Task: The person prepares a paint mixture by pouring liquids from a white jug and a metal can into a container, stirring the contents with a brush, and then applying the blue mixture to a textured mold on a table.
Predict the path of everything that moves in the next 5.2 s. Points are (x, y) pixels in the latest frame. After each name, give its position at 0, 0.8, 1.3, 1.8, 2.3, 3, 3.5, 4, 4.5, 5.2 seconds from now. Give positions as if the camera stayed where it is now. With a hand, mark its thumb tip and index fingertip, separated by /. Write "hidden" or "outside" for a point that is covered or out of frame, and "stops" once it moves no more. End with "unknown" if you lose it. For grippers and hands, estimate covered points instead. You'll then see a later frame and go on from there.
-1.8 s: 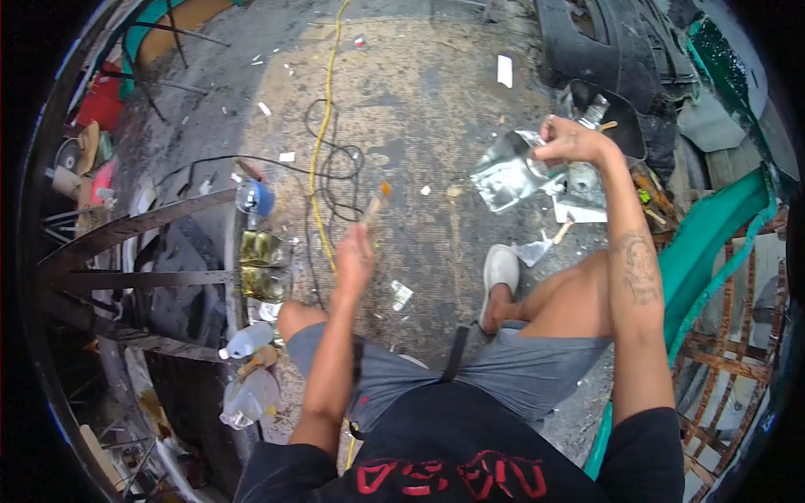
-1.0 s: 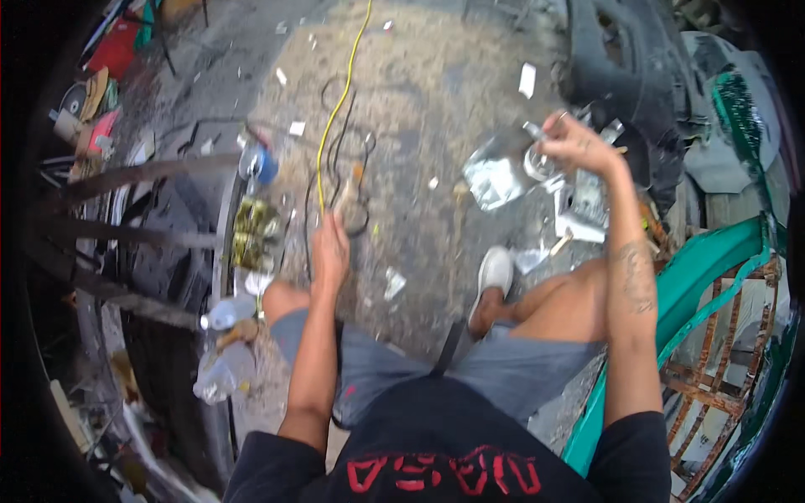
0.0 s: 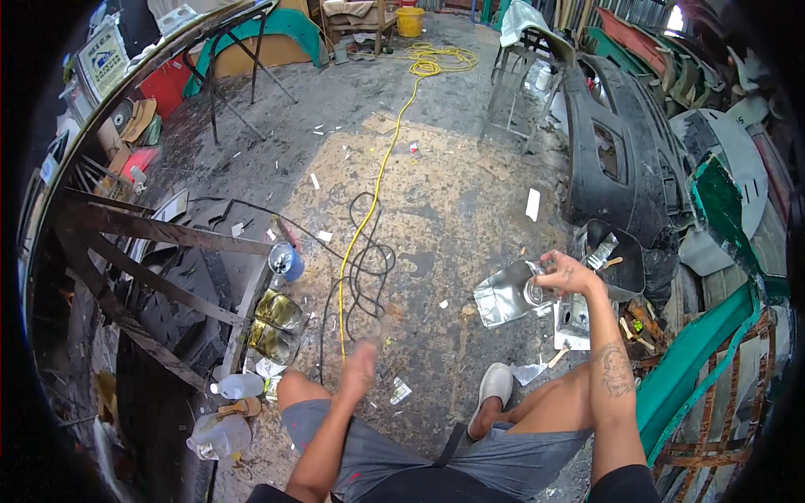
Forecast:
cut-open silver metal can: (511, 294) (518, 303) (500, 304) (502, 308) (513, 317) (509, 312) (511, 312) (492, 317) (484, 328) (496, 289)
small wooden-handled paintbrush: (381, 332) (383, 332) (395, 372) (380, 328) (382, 355) (385, 364) (412, 322) hidden hidden (515, 257)
left hand: (363, 353)/(364, 354) (373, 359)/(372, 364) (382, 381)/(376, 385) (368, 356)/(373, 368) (364, 366)/(367, 376) (377, 364)/(370, 368) (394, 341)/(395, 336) (472, 309)/(467, 302) (500, 281)/(506, 270) (402, 293)/(399, 273)
right hand: (534, 283)/(544, 261) (539, 292)/(543, 272) (521, 293)/(521, 267) (517, 294)/(519, 268) (527, 295)/(532, 273) (531, 289)/(533, 266) (532, 290)/(536, 271) (511, 292)/(502, 270) (504, 288)/(497, 275) (519, 258)/(513, 245)

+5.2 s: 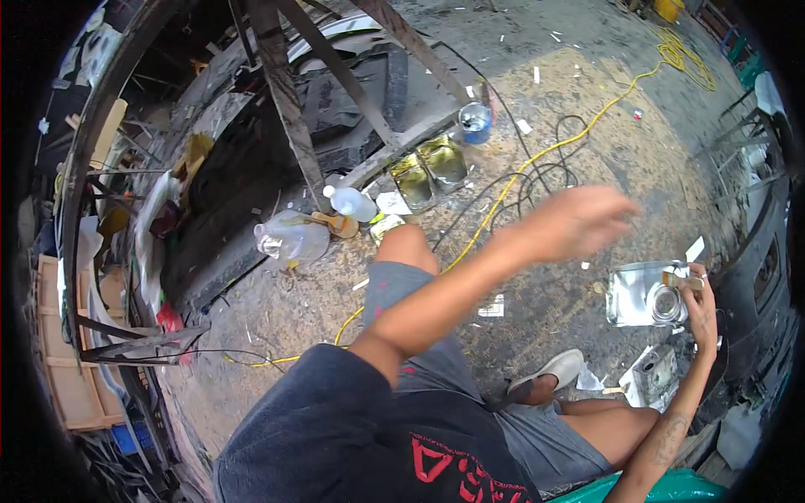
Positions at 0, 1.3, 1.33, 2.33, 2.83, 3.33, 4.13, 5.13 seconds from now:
cut-open silver metal can: (648, 293) (625, 282) (626, 283) (628, 278) (630, 278) (631, 282) (630, 286) (633, 290)
large translucent white jug with rag: (293, 239) (236, 264) (242, 266) (584, 218) (582, 212) (593, 201) (608, 190) (615, 187)
left hand: (614, 232)/(626, 213) (228, 250)/(225, 245) (222, 254)/(217, 247) (604, 209)/(608, 202) (608, 234)/(606, 219) (620, 249)/(617, 234) (627, 259)/(626, 244) (639, 262)/(639, 253)
right hand: (684, 286)/(685, 270) (666, 280)/(670, 262) (660, 275)/(666, 256) (660, 270)/(665, 256) (659, 265)/(663, 252) (658, 264)/(661, 253) (657, 265)/(661, 253) (661, 270)/(665, 259)

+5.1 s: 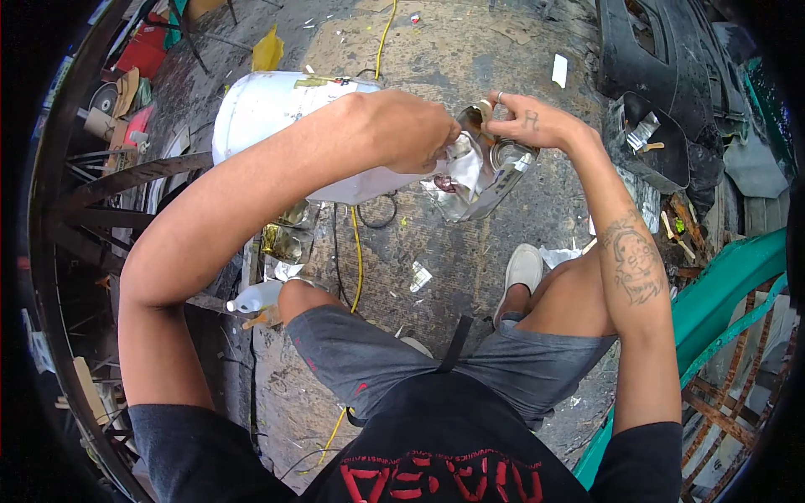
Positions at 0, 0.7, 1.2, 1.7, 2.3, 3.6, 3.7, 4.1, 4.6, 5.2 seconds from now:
cut-open silver metal can: (484, 170) (485, 171) (483, 178) (481, 178) (481, 181) (495, 162) (489, 156) (480, 153) (483, 139) (479, 134)
small wooden-handled paintbrush: hidden hidden hidden hidden hidden hidden (500, 121) (498, 117) (513, 100) (506, 100)
large translucent white jug with rag: (324, 138) (318, 128) (318, 118) (315, 108) hidden (346, 185) (361, 198) (384, 219) (379, 220) (392, 220)
left hand: (431, 156)/(427, 147) (431, 154)/(430, 141) (437, 151)/(439, 138) (440, 146)/(445, 135) unknown
right hand: (488, 130)/(494, 114) (494, 131)/(496, 115) (492, 128)/(495, 115) (496, 129)/(495, 115) (500, 128)/(495, 113) (500, 123)/(494, 101) (503, 125)/(497, 101) (498, 124)/(493, 101) (515, 105)/(510, 88) (501, 102)/(497, 81)

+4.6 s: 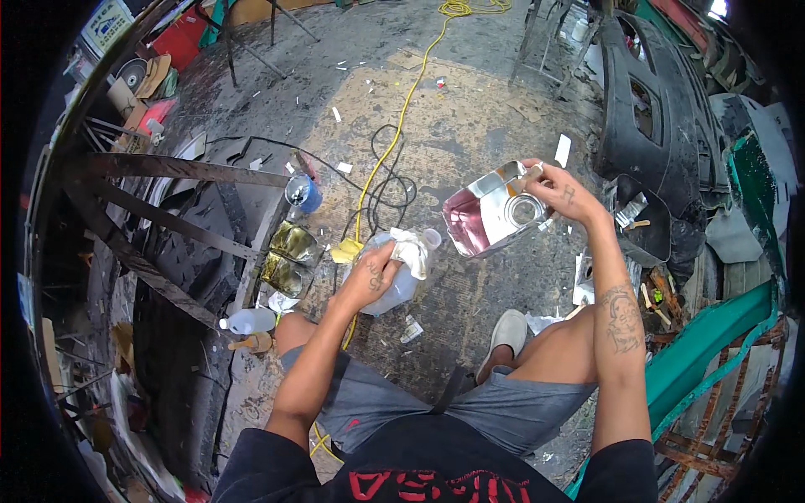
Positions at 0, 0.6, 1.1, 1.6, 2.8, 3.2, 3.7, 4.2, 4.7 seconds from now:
cut-open silver metal can: (493, 211) (492, 207) (488, 208) (492, 212) (491, 225) (488, 226) (484, 229) (500, 216) (499, 214)
large translucent white jug with rag: (390, 270) (400, 273) (399, 276) (380, 259) (364, 178) (366, 164) (368, 153) (374, 217) (400, 269)
left hand: (396, 262)/(402, 251) (391, 270)/(397, 256) (383, 277)/(391, 267) (398, 231)/(406, 223) (462, 214)/(455, 197) (456, 200)/(454, 197) (466, 199)/(463, 198) (436, 214)/(436, 208) (415, 256)/(427, 242)
right hand: (526, 185)/(522, 168) (516, 182)/(513, 162) (512, 182)/(510, 161) (512, 187)/(510, 166) (507, 191)/(504, 171) (507, 191)/(505, 172) (505, 190)/(504, 179) (519, 189)/(518, 176) (528, 187)/(522, 173)

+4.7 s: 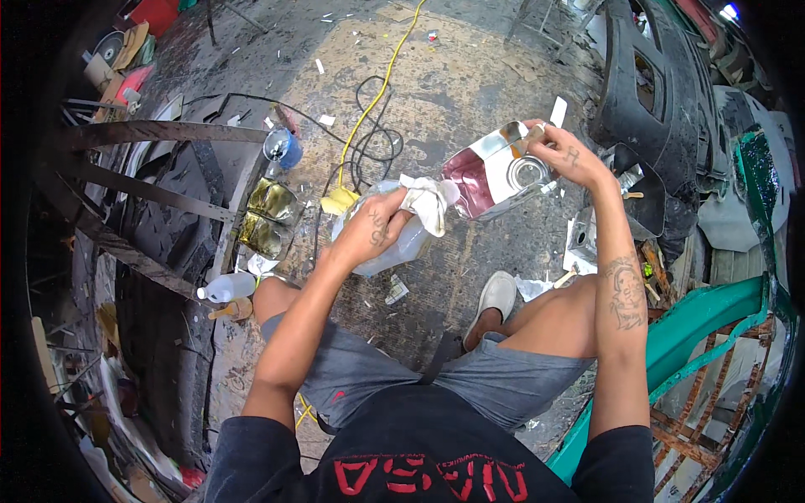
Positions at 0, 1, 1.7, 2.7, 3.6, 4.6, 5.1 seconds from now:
cut-open silver metal can: (497, 171) (529, 154) (550, 158) (539, 165) (535, 174) (489, 175) (493, 175)
small wooden-handled paintbrush: (527, 141) (551, 127) (570, 139) (560, 142) (559, 149) (522, 145) hidden
large translucent white jug with rag: (387, 226) (217, 293) (214, 352) (223, 347) stops
small plastic bottle with white cap: (229, 288) (229, 288) (229, 288) (231, 286) (224, 276) (336, 199) (394, 199)
left hand: (405, 213)/(418, 197) (155, 346)/(157, 327) (188, 360)/(188, 355) (222, 290)/(224, 292) (210, 270)/(216, 276) (342, 181)/(331, 181) (426, 183)/(405, 181)
right hand: (530, 144)/(523, 130) (563, 127)/(556, 116) (581, 137)/(576, 125) (571, 140)/(568, 126) (564, 146)/(560, 129) (520, 149)/(518, 131) (514, 148)/(512, 128)

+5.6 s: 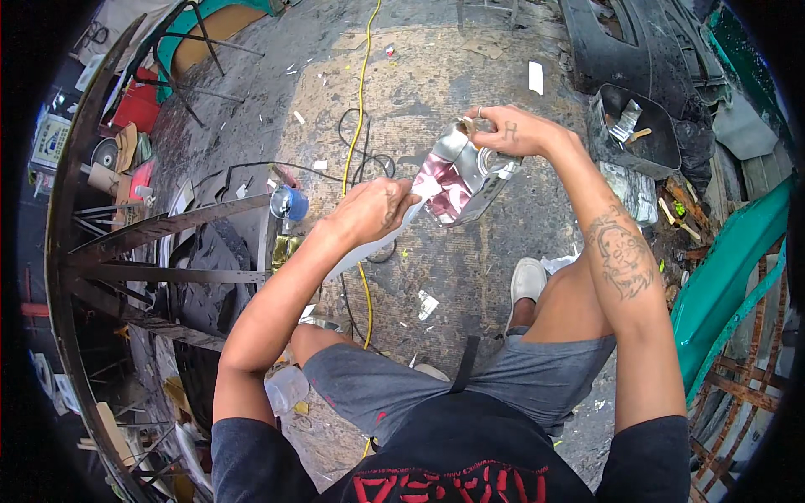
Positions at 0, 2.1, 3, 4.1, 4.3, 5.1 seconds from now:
cut-open silver metal can: (463, 174) (479, 168) (500, 155) (505, 155) (495, 167) (467, 199)
small wooden-handled paintbrush: hidden hidden (511, 120) (518, 120) (507, 133) (471, 146)
small plastic bottle with white cap: (382, 228) (400, 222) (242, 311) (273, 335) stops
left hand: (418, 199)/(397, 202) (414, 193)/(406, 194) (231, 299)/(241, 304) (267, 345)/(265, 348) (273, 337)/(274, 336) (463, 140)/(464, 129)
right hand: (473, 139)/(467, 119) (491, 134)/(487, 114) (513, 115)/(511, 98) (518, 119)/(517, 105) (510, 129)/(510, 114) (475, 160)/(477, 145)

